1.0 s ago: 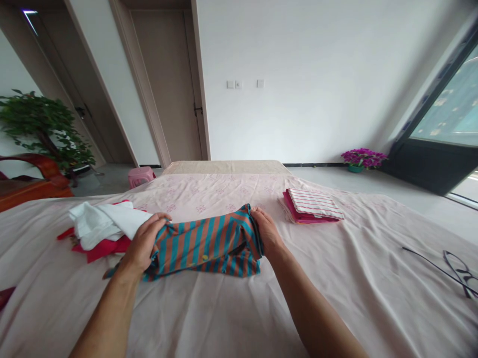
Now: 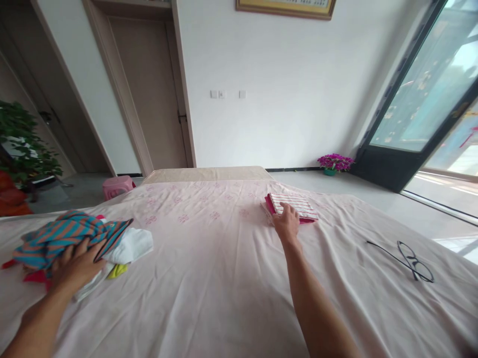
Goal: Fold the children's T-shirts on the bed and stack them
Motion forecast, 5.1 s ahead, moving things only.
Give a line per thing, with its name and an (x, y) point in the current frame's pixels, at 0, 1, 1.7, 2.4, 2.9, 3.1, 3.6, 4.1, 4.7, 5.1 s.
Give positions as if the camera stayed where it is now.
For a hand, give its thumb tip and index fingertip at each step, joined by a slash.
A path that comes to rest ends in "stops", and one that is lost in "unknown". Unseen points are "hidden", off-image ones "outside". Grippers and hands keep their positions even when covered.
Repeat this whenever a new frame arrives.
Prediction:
teal and orange striped T-shirt: (66, 237) (50, 245) stops
white T-shirt with red stripes: (294, 205) (221, 250) (210, 265) (191, 273) (179, 249) (189, 262) (144, 237) (107, 225) (82, 242) (82, 242)
dark red T-shirt: (271, 206) (271, 206) (271, 206) (271, 206) (271, 206) (271, 206) (271, 206) (289, 206) (214, 232) (192, 273)
left hand: (105, 248)/(101, 243) (195, 250)/(200, 238) (190, 257)/(192, 257) (150, 247)/(146, 241) (141, 240)/(148, 229) (177, 249)/(175, 229) (119, 223)/(121, 214) (118, 233)/(109, 232) (173, 236)/(177, 233) (186, 252)/(186, 244)
right hand: (277, 215)/(280, 203) (234, 216)/(228, 221) (221, 267)/(213, 253) (245, 237)/(239, 225) (234, 227)/(232, 235) (228, 231)/(229, 240) (253, 221)/(250, 216) (273, 213)/(282, 204) (244, 219)/(240, 217) (209, 280)/(205, 253)

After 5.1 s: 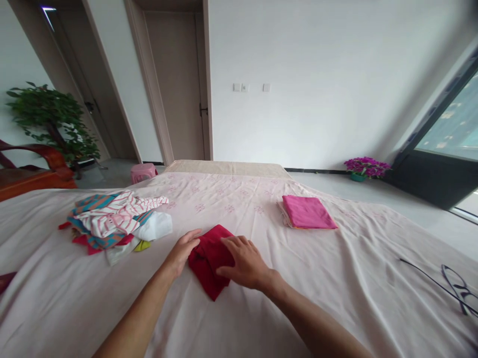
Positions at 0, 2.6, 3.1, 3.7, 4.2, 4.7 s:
dark red T-shirt: (213, 259) (108, 208) (104, 213) stops
bright pink T-shirt: (308, 212) (311, 210) (250, 208) (217, 257) (220, 246) (223, 246)
left hand: (202, 239)/(202, 231) (133, 214)/(122, 209) (187, 218)/(189, 216) (198, 246)/(207, 241) (177, 236)/(180, 226) (204, 245)/(207, 245)
right hand: (222, 268)/(221, 243) (298, 218)/(297, 216) (278, 200)/(272, 205) (228, 273)/(223, 265) (271, 221)/(270, 213) (242, 240)/(241, 242)

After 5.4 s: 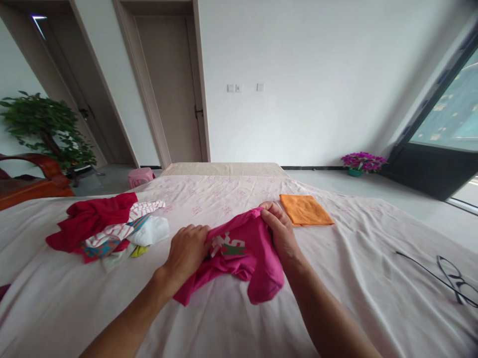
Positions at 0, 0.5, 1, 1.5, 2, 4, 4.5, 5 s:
bright pink T-shirt: (239, 254) (166, 236) (121, 225) (91, 218) stops
orange T-shirt: (306, 210) (306, 210) (306, 208) (239, 203) (210, 242) (193, 246) (179, 233) (166, 221)
right hand: (261, 211)/(259, 213) (286, 216)/(285, 210) (292, 215)/(292, 214) (267, 208)/(262, 198) (221, 251)/(212, 251) (245, 232)/(240, 221) (202, 241)/(197, 212) (222, 204)/(217, 203)

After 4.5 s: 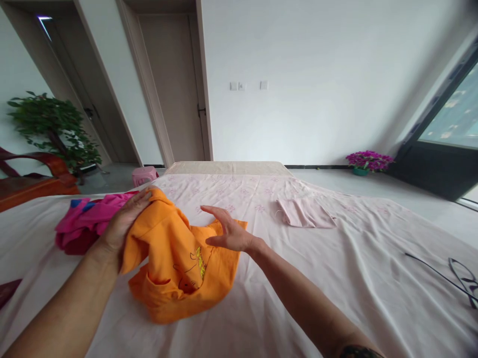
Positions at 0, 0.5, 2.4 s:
orange T-shirt: (185, 233) (172, 220) (110, 204)
pale pink T-shirt: (306, 213) (306, 213) (244, 225)
right hand: (207, 240)/(202, 211) (228, 204)/(222, 203) (266, 196)/(268, 200)

